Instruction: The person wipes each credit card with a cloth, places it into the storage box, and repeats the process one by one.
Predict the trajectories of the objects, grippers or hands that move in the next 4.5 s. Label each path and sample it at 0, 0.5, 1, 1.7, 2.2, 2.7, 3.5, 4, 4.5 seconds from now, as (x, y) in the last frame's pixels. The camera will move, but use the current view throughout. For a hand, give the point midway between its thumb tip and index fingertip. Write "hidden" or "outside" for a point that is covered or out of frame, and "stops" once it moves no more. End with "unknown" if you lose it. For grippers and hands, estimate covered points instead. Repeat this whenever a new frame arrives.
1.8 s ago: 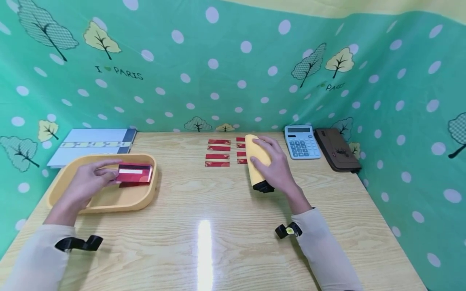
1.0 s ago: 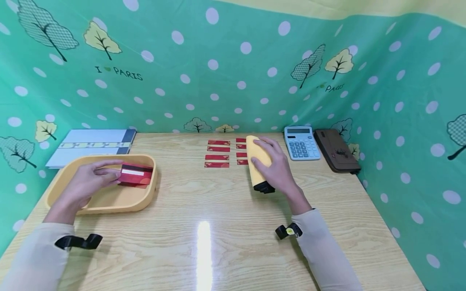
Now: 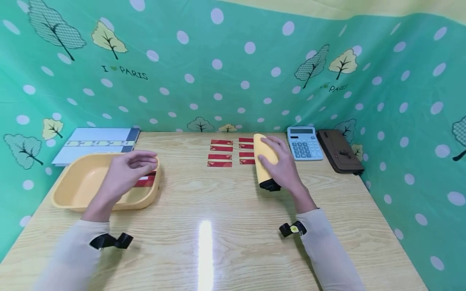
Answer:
folded yellow cloth: (265, 162) (267, 161) (267, 161) (266, 163) (265, 163) (266, 164) (263, 165) (256, 168) (251, 169)
left hand: (151, 161) (197, 165) (210, 163) (209, 159) (208, 161) (207, 161) (207, 156) (207, 151) (211, 153)
right hand: (258, 148) (260, 147) (261, 147) (258, 149) (259, 149) (259, 149) (256, 151) (247, 155) (243, 157)

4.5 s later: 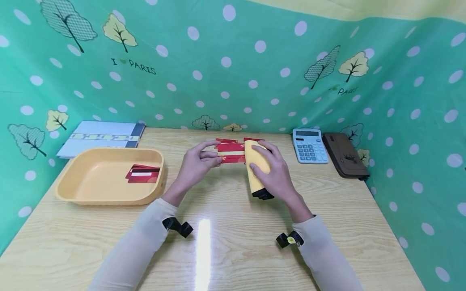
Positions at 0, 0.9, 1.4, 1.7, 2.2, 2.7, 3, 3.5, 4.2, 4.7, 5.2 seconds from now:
folded yellow cloth: (257, 169) (246, 175) (244, 178) (245, 177) (255, 170) (261, 167) (262, 167) (262, 167) (263, 166) (260, 167) (256, 169)
left hand: (216, 151) (226, 155) (227, 156) (227, 157) (222, 153) (214, 149) (217, 152) (216, 150) (211, 146) (211, 145) (215, 148)
right hand: (249, 156) (237, 163) (234, 166) (233, 166) (245, 157) (254, 154) unknown

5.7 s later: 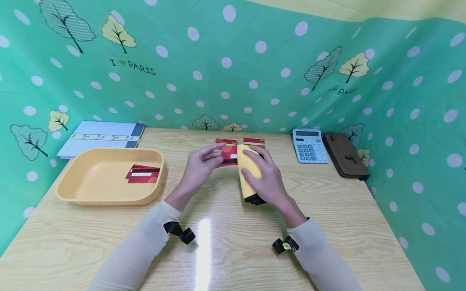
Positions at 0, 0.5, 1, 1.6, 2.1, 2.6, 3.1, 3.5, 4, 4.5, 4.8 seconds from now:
folded yellow cloth: (250, 173) (245, 176) (242, 178) (257, 169) (263, 166) (263, 166) (264, 166) (264, 167) (264, 167) (266, 167) (270, 165)
red credit card: (231, 154) (230, 158) (228, 158) (233, 155) (195, 149) (158, 154) (137, 163) (141, 166) (142, 167) (143, 167) (143, 173)
left hand: (220, 151) (225, 155) (226, 156) (218, 151) (175, 144) (138, 148) (115, 158) (122, 162) (125, 161) (126, 162) (130, 159)
right hand: (240, 161) (235, 164) (233, 166) (249, 155) (256, 152) (257, 152) (257, 152) (257, 153) (257, 154) (258, 153) (263, 150)

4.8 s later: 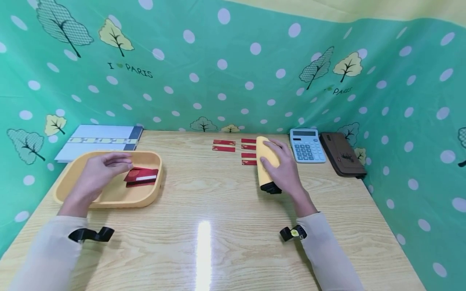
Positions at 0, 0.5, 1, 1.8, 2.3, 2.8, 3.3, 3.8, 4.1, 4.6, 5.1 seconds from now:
folded yellow cloth: (267, 164) (279, 159) (285, 157) (287, 156) (285, 157) (283, 158) (271, 162) (253, 163) (253, 163) (251, 164) (249, 166)
red credit card: (250, 159) (250, 159) (250, 159) (250, 159) (251, 157) (247, 157) (231, 151) (218, 146) (217, 143) (209, 140) (209, 141)
left hand: (128, 161) (190, 162) (226, 160) (243, 158) (243, 160) (239, 160) (225, 156) (211, 149) (213, 148) stops
right hand: (260, 150) (274, 144) (280, 142) (282, 142) (281, 143) (278, 143) (264, 147) (245, 149) (245, 149) (244, 150) (241, 153)

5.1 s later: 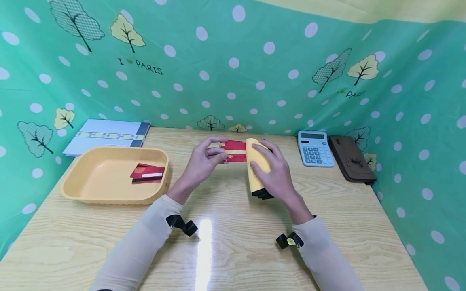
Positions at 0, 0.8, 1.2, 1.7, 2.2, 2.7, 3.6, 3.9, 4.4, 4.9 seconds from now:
folded yellow cloth: (258, 168) (248, 173) (247, 175) (258, 168) (270, 163) stops
red credit card: (235, 151) (232, 156) (232, 158) (235, 150) (233, 146) (234, 145) (230, 141) (230, 142) (230, 144) (230, 146)
left hand: (223, 148) (230, 153) (231, 153) (224, 147) (216, 142) (219, 145) (216, 143) stops
right hand: (250, 154) (238, 161) (237, 162) (250, 155) (264, 148) (263, 148) (262, 150) stops

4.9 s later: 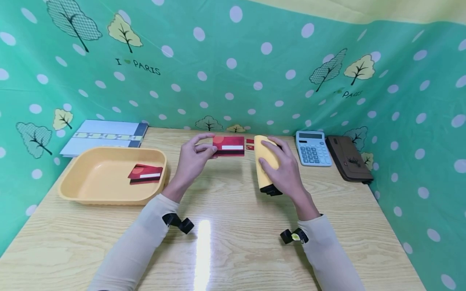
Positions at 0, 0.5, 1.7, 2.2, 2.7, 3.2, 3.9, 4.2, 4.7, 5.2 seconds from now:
folded yellow cloth: (267, 165) (260, 167) (252, 171) (249, 174) (247, 176) (251, 173) (263, 166) stops
red credit card: (228, 146) (233, 149) (232, 153) (232, 155) (231, 156) (232, 156) (236, 154) (238, 153) (234, 149) (199, 150)
left hand: (212, 142) (216, 146) (226, 150) (228, 153) (229, 154) (227, 154) (223, 152) (221, 149) (216, 145) (180, 144)
right hand: (259, 151) (252, 154) (243, 158) (238, 162) (237, 163) (242, 159) (255, 152) (260, 149) stops

